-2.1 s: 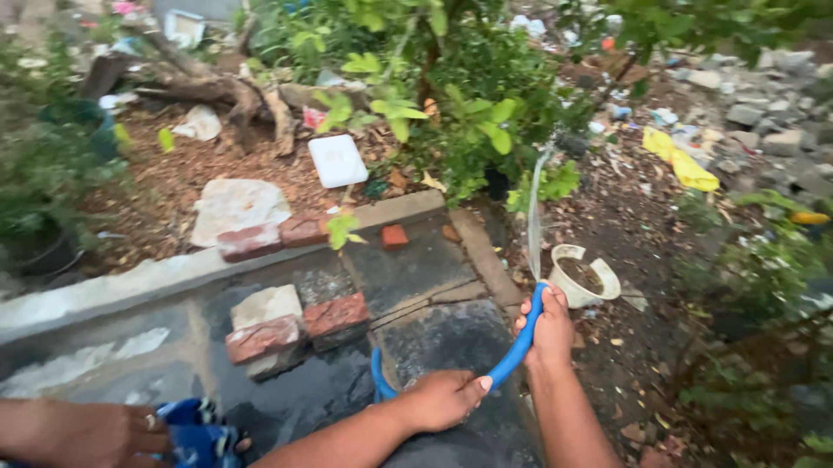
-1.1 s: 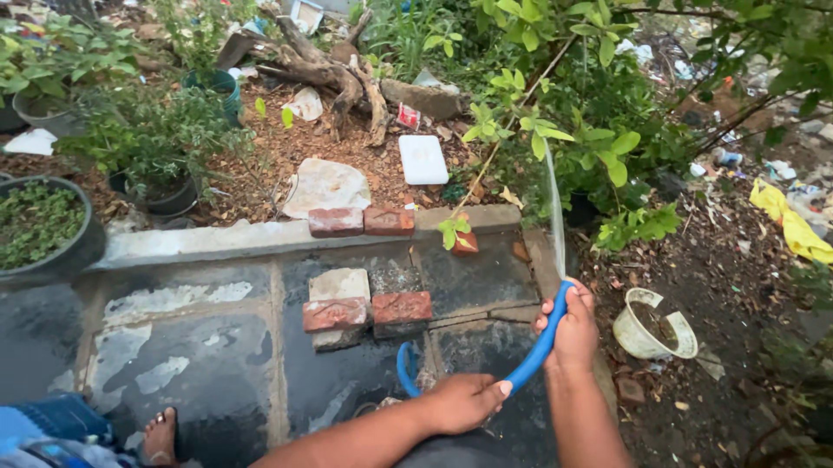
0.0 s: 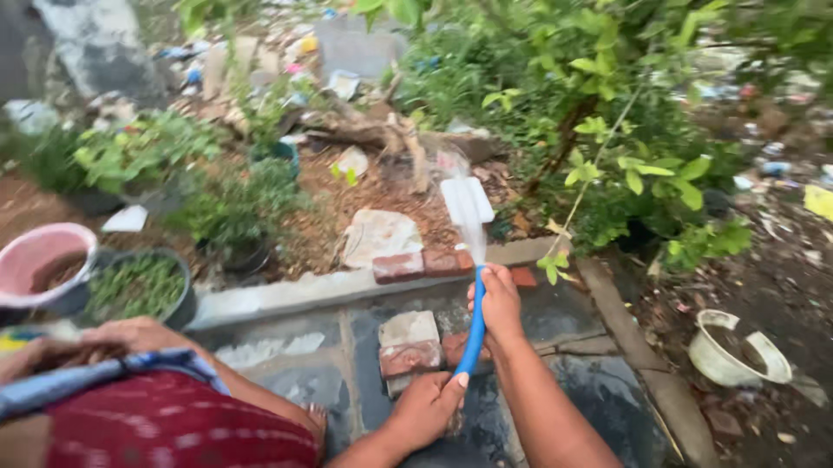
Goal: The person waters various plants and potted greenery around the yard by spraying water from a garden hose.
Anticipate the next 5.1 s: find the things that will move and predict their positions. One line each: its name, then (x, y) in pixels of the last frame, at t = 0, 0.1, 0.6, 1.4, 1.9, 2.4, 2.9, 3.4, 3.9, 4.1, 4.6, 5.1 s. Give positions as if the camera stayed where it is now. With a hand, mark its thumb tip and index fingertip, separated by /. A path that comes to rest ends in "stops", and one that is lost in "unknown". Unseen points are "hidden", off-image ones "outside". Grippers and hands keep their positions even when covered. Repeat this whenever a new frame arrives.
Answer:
blue garden hose: (476, 337) (476, 332) (507, 295) (464, 223) (416, 213) (429, 218) (423, 215) (389, 218) (388, 226) (391, 235) (373, 289) (343, 330)
left hand: (465, 379)/(456, 403) (459, 377)/(452, 400) (495, 339)/(483, 356) (445, 258)/(440, 276) (400, 247)/(394, 269) (411, 248)/(404, 271) (403, 240)/(396, 265) (362, 240)/(355, 261) (361, 247)/(351, 269) (358, 255)/(355, 277) (343, 314)/(344, 340) (310, 359)/(313, 382)
right hand: (488, 273)/(480, 270) (492, 262)/(485, 260) (518, 230)/(512, 227) (466, 181)/(481, 164) (416, 169)/(431, 156) (429, 181)/(442, 166) (429, 182)/(444, 168) (402, 186)/(417, 172) (401, 194)/(416, 181) (408, 204)/(421, 191) (388, 250)/(402, 235) (360, 287)/(376, 271)

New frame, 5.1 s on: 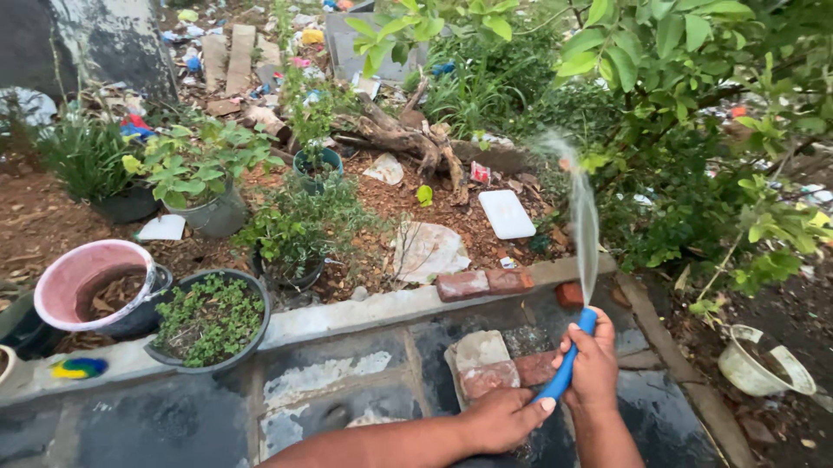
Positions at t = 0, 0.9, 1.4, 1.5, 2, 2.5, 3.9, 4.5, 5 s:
blue garden hose: (565, 372) (441, 332) (436, 329) (435, 331) (486, 325) (509, 323) (504, 327) stops
left hand: (548, 406)/(532, 425) (410, 358)/(414, 362) (407, 356)/(393, 372) (411, 355)/(401, 370) (477, 348)/(482, 374) (512, 346)/(504, 365) (507, 349)/(497, 367) (509, 347)/(502, 364) (507, 346)/(503, 361)
right hand: (572, 326)/(583, 309) (460, 298)/(479, 283) (454, 292)/(473, 278) (453, 293)/(472, 279) (490, 295)/(508, 276) (527, 290)/(527, 280) (518, 297)/(520, 287) stops

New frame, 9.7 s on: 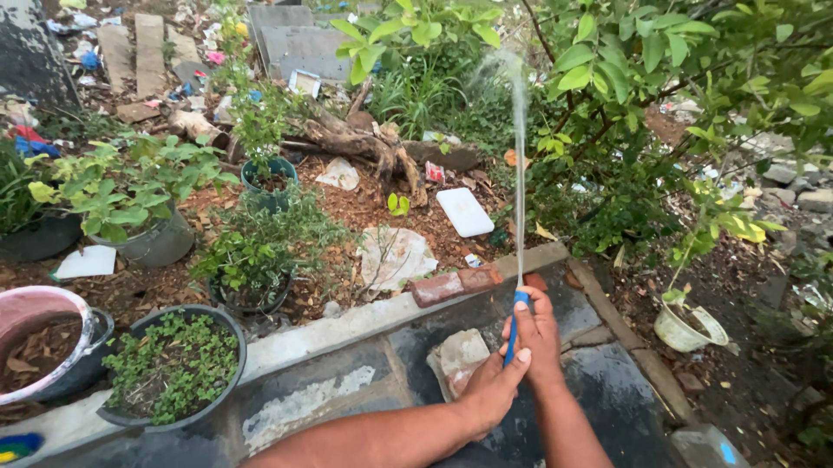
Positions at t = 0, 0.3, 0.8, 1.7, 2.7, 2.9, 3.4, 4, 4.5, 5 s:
blue garden hose: (513, 331) (513, 329) (511, 328) (507, 343) (514, 349) (516, 351) (515, 351) (515, 349) (504, 346) (501, 345)
left hand: (526, 354)/(523, 362) (525, 352)/(518, 368) (523, 352)/(521, 357) (519, 358)/(517, 375) (522, 365)/(520, 388) (524, 366)/(522, 389) (525, 366)/(522, 385) (525, 364)/(522, 389) (518, 362)/(513, 382) (515, 364)/(504, 381)
right hand: (521, 304)/(521, 291) (519, 302)/(518, 290) (519, 302)/(518, 291) (509, 322)/(504, 316) (520, 328)/(516, 324) (524, 332)/(519, 326) (523, 331)/(519, 326) (523, 330)/(518, 324) (507, 321)/(502, 317) (502, 319)/(497, 314)

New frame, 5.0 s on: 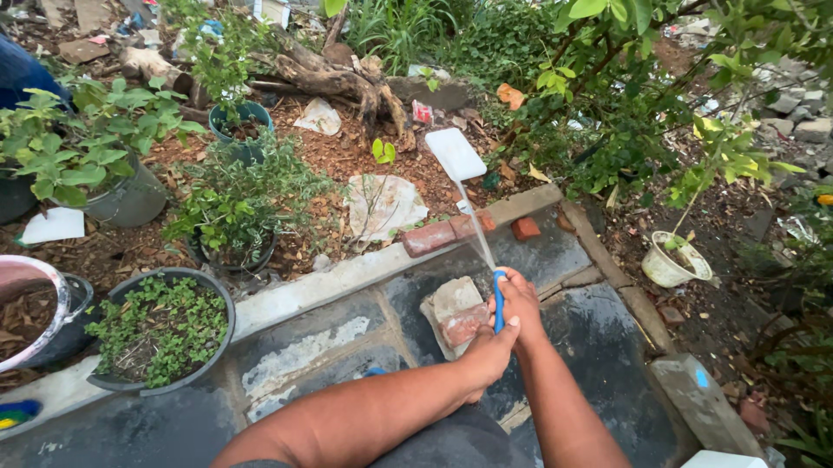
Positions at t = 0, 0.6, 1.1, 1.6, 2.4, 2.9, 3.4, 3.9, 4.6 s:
blue garden hose: (498, 303) (507, 307) (513, 312) stops
left hand: (513, 323)/(501, 337) (517, 324)/(510, 331) (521, 328)/(513, 350) (524, 330)/(516, 351) (526, 330)/(516, 348) (525, 333)/(511, 347) (524, 334)/(515, 352) stops
right hand: (500, 277)/(494, 271) (513, 285)/(508, 279) (520, 292)/(515, 287) (521, 295)/(517, 287) (524, 294)/(521, 287) (521, 295)/(516, 288) (515, 295)/(510, 288) (518, 297)/(513, 291) (526, 300)/(520, 293)

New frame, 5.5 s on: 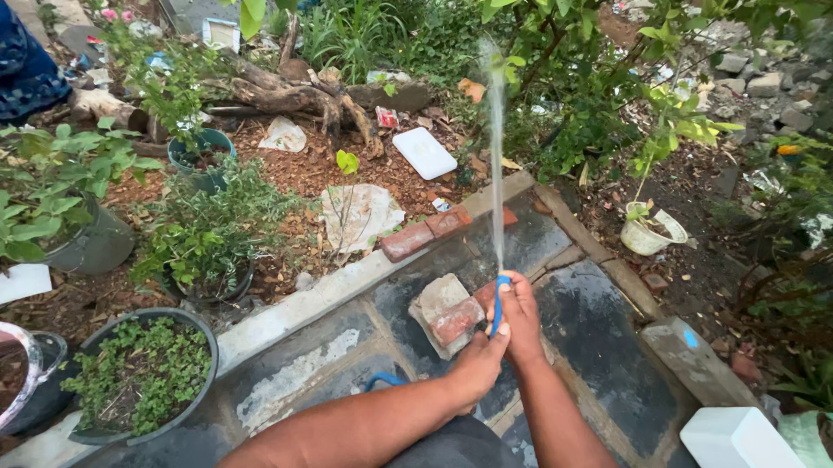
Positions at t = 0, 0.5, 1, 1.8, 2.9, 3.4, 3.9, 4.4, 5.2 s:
blue garden hose: (497, 308) (486, 301) (475, 322) (519, 318) (481, 285) (492, 284) (509, 298) (517, 303) (548, 292)
left hand: (504, 327)/(501, 351) (495, 321)/(495, 331) (479, 346)/(485, 364) (529, 343)/(531, 363) (488, 306)/(493, 319) (500, 307)/(507, 317) (512, 318)/(520, 339) (518, 325)/(521, 349) (556, 310)/(552, 325)
right hand: (505, 286)/(502, 275) (491, 279)/(486, 267) (479, 301)/(474, 288) (522, 302)/(514, 290) (485, 265)/(479, 255) (496, 265)/(491, 255) (508, 280)/(505, 271) (522, 286)/(519, 275) (489, 387)/(467, 376)

